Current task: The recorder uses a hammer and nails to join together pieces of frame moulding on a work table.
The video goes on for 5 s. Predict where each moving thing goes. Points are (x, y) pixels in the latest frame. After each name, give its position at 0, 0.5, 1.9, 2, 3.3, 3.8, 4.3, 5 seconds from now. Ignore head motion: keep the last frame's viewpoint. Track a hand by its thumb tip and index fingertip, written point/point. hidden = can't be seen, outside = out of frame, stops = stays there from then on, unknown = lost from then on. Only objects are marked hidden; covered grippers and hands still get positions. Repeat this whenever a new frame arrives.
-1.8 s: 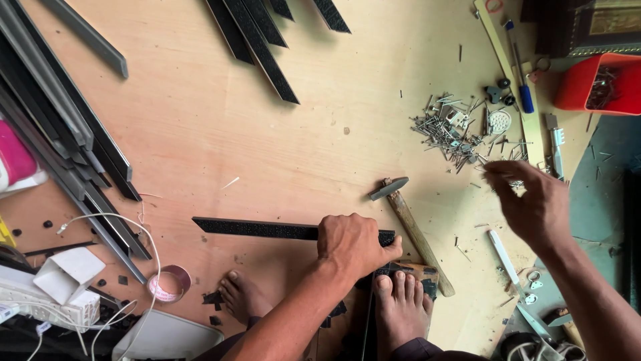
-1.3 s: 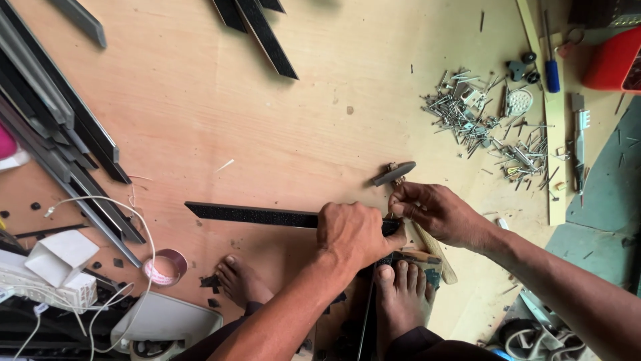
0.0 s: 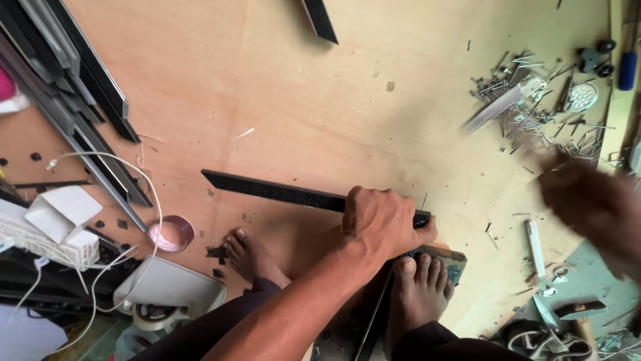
wooden-handled hammer: (531, 142) hidden (492, 188) (487, 205) (453, 205) stops
short black moulding strip: (312, 199) (308, 197) (314, 198) (318, 198) outside stops
long black moulding strip: (379, 311) (369, 317) (378, 310) (380, 303) outside stops
short black moulding strip: outside outside outside outside outside outside outside (520, 176)
left hand: (434, 222)/(389, 228) (434, 233)/(392, 229) (439, 227)/(393, 236) (436, 222)/(395, 234) outside outside (358, 47)/(351, 31) (521, 182)/(519, 168)
right hand: (538, 205)/(532, 192) (398, 275)/(404, 267) (555, 222)/(549, 207) (506, 227)/(502, 207) unknown

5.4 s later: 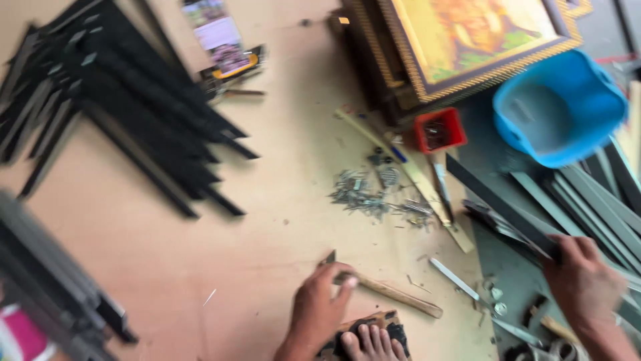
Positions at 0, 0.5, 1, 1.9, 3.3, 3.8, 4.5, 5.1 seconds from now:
short black moulding strip: (325, 267) (187, 257) (184, 331) (199, 340) (235, 325) (235, 332) (241, 327) (243, 326)
long black moulding strip: (521, 221) (164, 201) (281, 305) (328, 354) (340, 345) outside outside outside
left hand: (352, 282)/(349, 274) (210, 253)/(228, 231) (212, 259)/(224, 249) (303, 288)/(303, 274) (329, 307)/(324, 306) (346, 326)/(310, 324) (344, 298)/(315, 322) (342, 300)/(314, 322)
right hand: (539, 252)/(551, 241) (248, 285)/(248, 246) (277, 299)/(272, 291) (316, 338)/(319, 315) (335, 291)/(334, 297) (332, 292)/(335, 299) (346, 222)/(352, 215) (345, 228)/(348, 223)

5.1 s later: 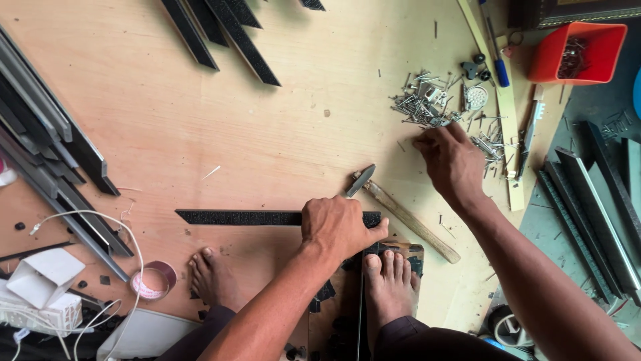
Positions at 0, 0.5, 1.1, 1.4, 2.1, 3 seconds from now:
wooden-handled hammer: (403, 214) (403, 214) (403, 214) (403, 214) (403, 214) (414, 177)
short black moulding strip: (277, 218) (269, 221) (262, 223) (265, 225) (267, 223) (270, 218)
long black moulding strip: (368, 293) (360, 290) (353, 294) (353, 299) hidden (360, 282)
small steel nail: hidden (412, 125) (363, 209) (361, 212) hidden (372, 204)
left hand: (385, 222)/(345, 232) (382, 223)/(340, 235) (386, 234)/(338, 237) (385, 237)/(341, 238) (399, 246)/(347, 229) (383, 221)/(345, 232)
right hand: (418, 143)/(425, 138) (422, 154)/(421, 141) (362, 205)/(360, 206) (364, 208)/(361, 206) (373, 227)/(348, 189) (380, 270)/(391, 254)

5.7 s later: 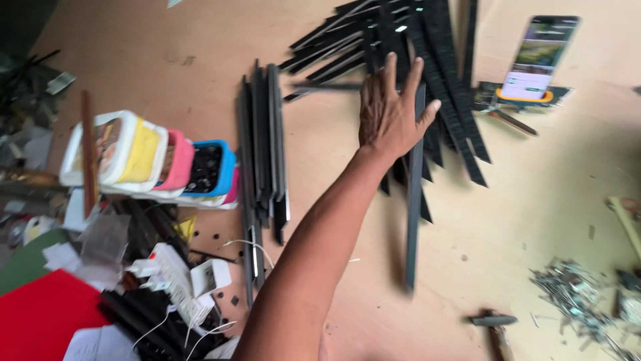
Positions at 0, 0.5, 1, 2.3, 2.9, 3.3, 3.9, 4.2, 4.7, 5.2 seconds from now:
short black moulding strip: (340, 87) (326, 50) (326, 50) (326, 50) (326, 50) (326, 50) (326, 50) (326, 50) hidden hidden
long black moulding strip: (415, 191) (401, 112) stops
long black moulding strip: (280, 150) (273, 153) (354, 209) outside outside stops
left hand: (434, 107)/(415, 64) (292, 217)/(274, 214) (411, 271)/(403, 270) (478, 290)/(438, 293) (449, 278)/(418, 221) (455, 297)/(407, 229) (453, 293)/(415, 222) (455, 295)/(413, 224) (454, 301)/(414, 231) (459, 305)/(419, 235)

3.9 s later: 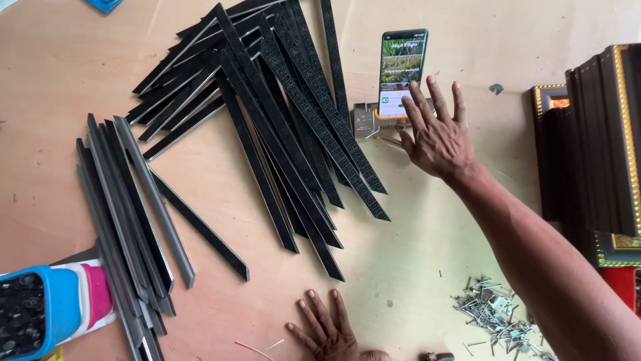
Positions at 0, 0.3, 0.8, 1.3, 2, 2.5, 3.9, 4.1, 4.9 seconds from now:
left hand: (389, 347)/(331, 286) (392, 350)/(330, 288) (392, 358)/(334, 290) outside/(340, 294) (306, 340)/(327, 323) outside outside outside outside
right hand: (401, 133)/(409, 95) (410, 142)/(417, 105) outside/(630, 351) outside outside outside outside outside outside

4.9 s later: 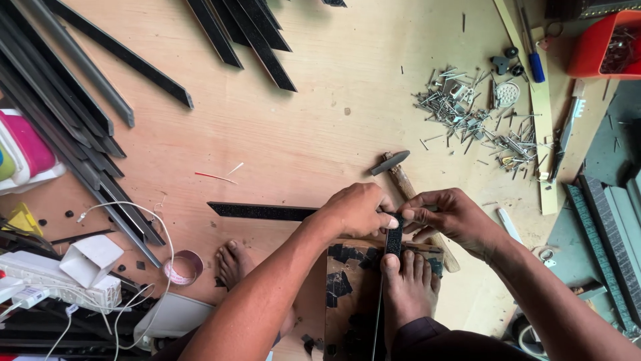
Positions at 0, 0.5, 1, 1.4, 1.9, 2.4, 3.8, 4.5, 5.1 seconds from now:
wooden-handled hammer: (414, 201) (414, 201) (414, 201) (414, 201) (414, 201) (414, 201) (412, 197) (470, 141) (461, 213)
long black moulding strip: (389, 281) (386, 281) (386, 284) (389, 288) (390, 287) (387, 287) (378, 288) (364, 285) (364, 292)
small steel nail: hidden hidden hidden hidden (456, 149) (402, 201) (397, 201) (397, 201) hidden
left hand: (395, 226)/(388, 222) (394, 229)/(387, 214) (415, 244)/(365, 231) (411, 224)/(370, 231) (411, 223)/(371, 230) (422, 229)/(370, 231) (408, 218)/(370, 227) (410, 225)/(371, 227) (414, 225)/(376, 231)
right hand: (409, 212)/(399, 217) (408, 213)/(401, 218) (405, 213)/(401, 217) (448, 144)/(448, 132) (461, 167)/(460, 160) (405, 196)/(400, 196) (420, 218)/(430, 198) (390, 267)/(395, 254) (393, 276)/(402, 257)

